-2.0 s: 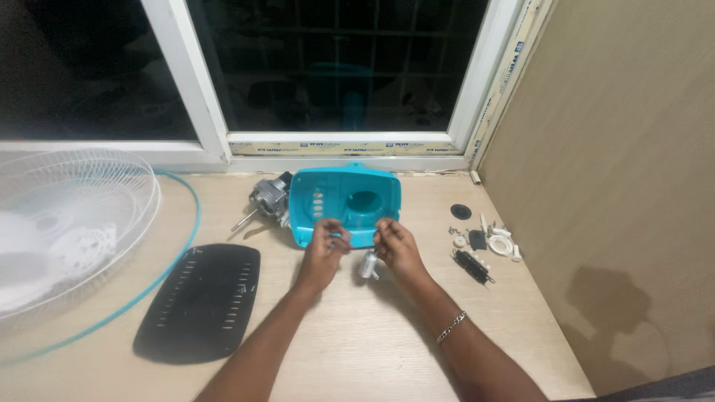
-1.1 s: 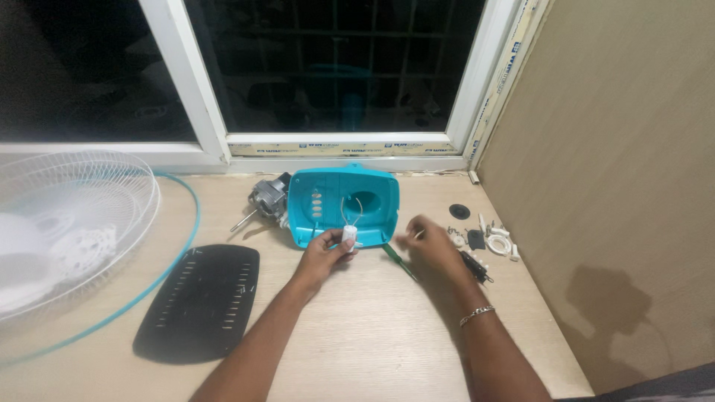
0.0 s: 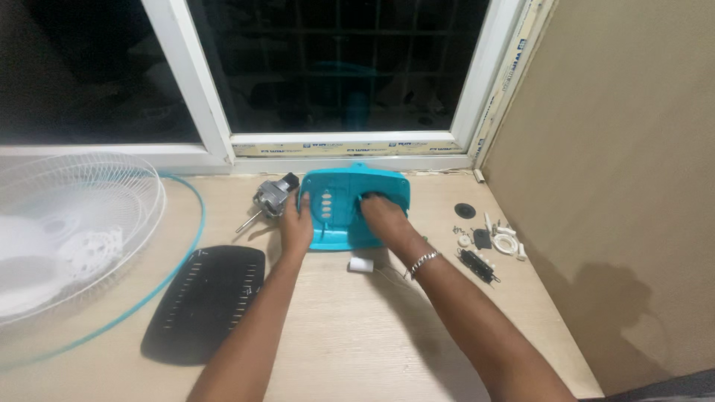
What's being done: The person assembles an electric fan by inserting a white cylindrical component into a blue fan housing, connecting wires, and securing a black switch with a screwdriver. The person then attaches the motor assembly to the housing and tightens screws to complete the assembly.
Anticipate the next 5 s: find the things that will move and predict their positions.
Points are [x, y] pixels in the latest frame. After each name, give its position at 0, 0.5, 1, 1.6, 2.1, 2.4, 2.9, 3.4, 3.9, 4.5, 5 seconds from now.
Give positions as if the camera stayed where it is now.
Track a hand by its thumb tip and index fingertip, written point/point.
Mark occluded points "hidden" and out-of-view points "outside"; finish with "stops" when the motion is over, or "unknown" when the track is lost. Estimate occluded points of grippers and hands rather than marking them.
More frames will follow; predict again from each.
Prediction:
blue plastic fan housing: [354, 208] [355, 206] [353, 206] [339, 207] [332, 211] [326, 208] stops
green screwdriver: hidden hidden hidden hidden [414, 243] [414, 243] [414, 243] [413, 237] [390, 203] [347, 237] [349, 241]
left hand: [307, 192]/[302, 186] [307, 195]/[305, 188] [306, 196]/[303, 191] [291, 195]/[285, 191] [302, 203]/[285, 192] [353, 232]/[355, 209] [350, 219]/[351, 215] [340, 216]/[343, 212] [339, 213]/[344, 208] [343, 218]/[347, 215] [338, 216]/[342, 211]
right hand: [371, 211]/[366, 209] [352, 196]/[358, 195] [362, 201]/[363, 200] [370, 221]/[369, 215] [363, 229]/[362, 222] [360, 232]/[359, 221] [405, 228]/[428, 226] [415, 237]/[420, 235] [398, 209]/[398, 209] [344, 259]/[352, 245] [347, 255]/[348, 242]

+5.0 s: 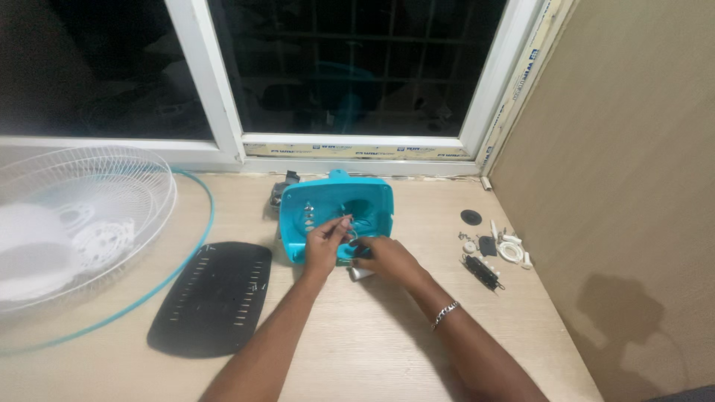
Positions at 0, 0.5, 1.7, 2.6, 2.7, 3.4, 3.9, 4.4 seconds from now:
green screwdriver: [360, 250] [353, 251] [360, 243] [357, 241] [357, 241] [358, 228] [381, 232] [375, 230]
left hand: [345, 223]/[350, 218] [345, 224]/[349, 218] [346, 226]/[349, 217] [349, 227]/[350, 218] [349, 227]/[350, 219] [351, 227]/[354, 219] [330, 224]/[328, 211] [348, 221]/[336, 213]
right hand: [354, 263]/[355, 249] [358, 269]/[344, 256] [363, 235]/[352, 242] [357, 235]/[350, 233] [356, 236]/[350, 233] [359, 231]/[353, 230] [389, 221]/[379, 224] [366, 230]/[367, 225]

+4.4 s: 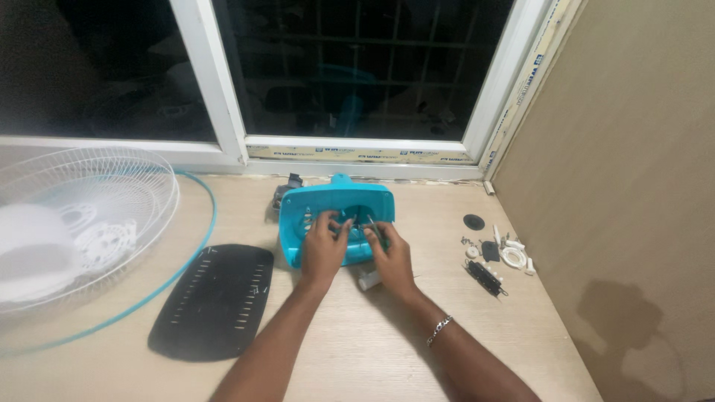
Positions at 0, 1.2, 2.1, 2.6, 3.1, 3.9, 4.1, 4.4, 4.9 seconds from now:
green screwdriver: [378, 233] [366, 237] [359, 243] [357, 242] [375, 236] [425, 224] [420, 235] [424, 234] [427, 243]
left hand: [349, 223]/[337, 216] [346, 222]/[345, 216] [347, 228]/[338, 216] [348, 227]/[336, 214] [338, 223]/[324, 214] [363, 251]/[366, 232] [353, 237]/[362, 227] [354, 228]/[364, 219] [341, 224]/[339, 209]
right hand: [367, 232]/[368, 228] [372, 228]/[361, 231] [362, 233]/[351, 242] [361, 235]/[351, 243] [385, 224]/[370, 234] [419, 232]/[424, 218] [420, 235]/[422, 229] [416, 235]/[421, 229] [379, 286]/[378, 258]

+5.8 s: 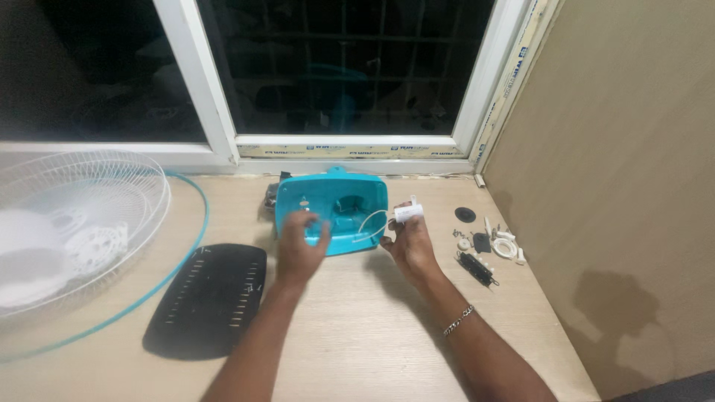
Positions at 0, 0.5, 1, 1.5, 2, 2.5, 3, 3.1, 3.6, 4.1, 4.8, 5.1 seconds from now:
white cylindrical capacitor with wires: [409, 212] [360, 239] [358, 245] [355, 268] [360, 266] [359, 273] [365, 261] [355, 242] [349, 245] [364, 265] stops
left hand: [329, 224]/[314, 212] [346, 232]/[355, 232] [343, 229]/[346, 218] [354, 241]/[349, 228] [355, 246]/[363, 240] [356, 245]/[358, 240] [348, 237]/[340, 226] [340, 233]/[330, 223] [329, 228]/[314, 230] [354, 234]/[346, 221] [360, 242]/[359, 231] [360, 243]/[360, 234]
right hand: [417, 212]/[400, 206] [361, 251]/[365, 235] [374, 234]/[370, 224] [361, 247]/[354, 243] [371, 238]/[364, 240] [366, 248]/[364, 242] [365, 248]/[363, 243] [370, 246]/[367, 240] [375, 242]/[376, 242] [383, 232]/[383, 220] [370, 239]/[364, 238] [368, 241]/[363, 240]

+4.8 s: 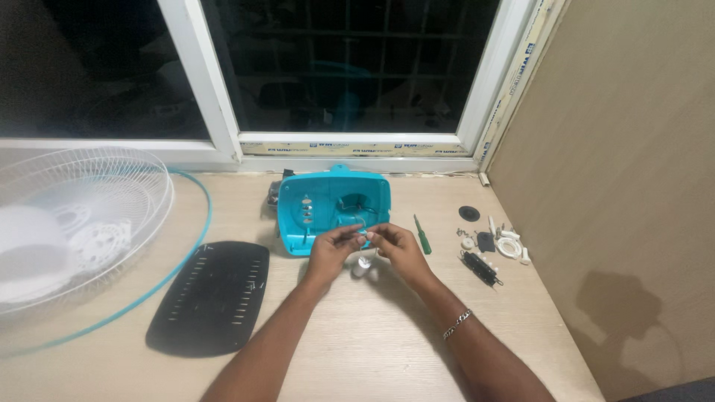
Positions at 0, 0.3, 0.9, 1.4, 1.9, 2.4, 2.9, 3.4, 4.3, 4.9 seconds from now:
white cylindrical capacitor with wires: [362, 266] [363, 266] [367, 257] [359, 260] [350, 263] [341, 266] hidden hidden hidden hidden
green screwdriver: [422, 237] [422, 237] [422, 237] [426, 235] [426, 232] [419, 239] [394, 248] [393, 245] [399, 250] [397, 251]
left hand: [363, 239]/[362, 227] [362, 240]/[362, 230] [376, 254]/[374, 240] [388, 266]/[390, 259] [397, 274]/[400, 268] [395, 273]/[394, 265] [378, 271]/[382, 252] [373, 269]/[380, 252] stops
right hand: [373, 236]/[367, 235] [371, 238]/[365, 237] [388, 250]/[387, 246] [413, 244]/[429, 228] [430, 225]/[430, 222] [430, 215]/[419, 220] [408, 227]/[400, 252] [404, 225]/[393, 247] [405, 229]/[401, 254] [404, 230]/[400, 256]

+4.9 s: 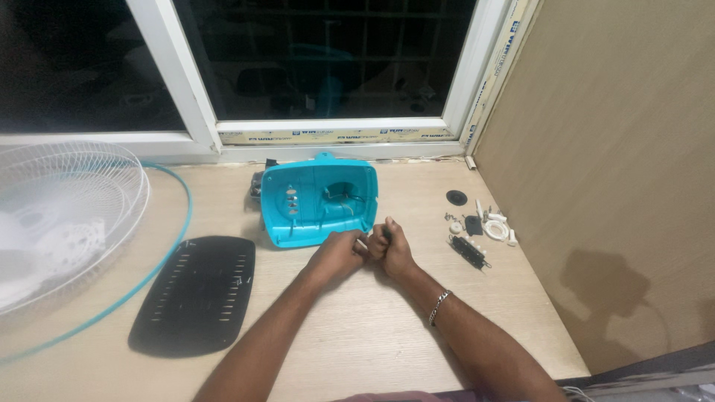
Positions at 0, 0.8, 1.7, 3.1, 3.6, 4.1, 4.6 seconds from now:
green screwdriver: [384, 238] [390, 232] [374, 235] [366, 238] [373, 237] [378, 232] hidden
left hand: [358, 257]/[366, 241] [367, 261]/[369, 244] [360, 255]/[364, 238] [362, 270]/[350, 277] [363, 269]/[351, 278] [366, 267]/[351, 278] [340, 266]/[331, 275]
right hand: [391, 217]/[388, 243] [397, 213]/[392, 238] [378, 219]/[380, 241] [367, 223]/[372, 248] [376, 218]/[376, 241] [381, 214]/[381, 239] [413, 224]/[421, 220]

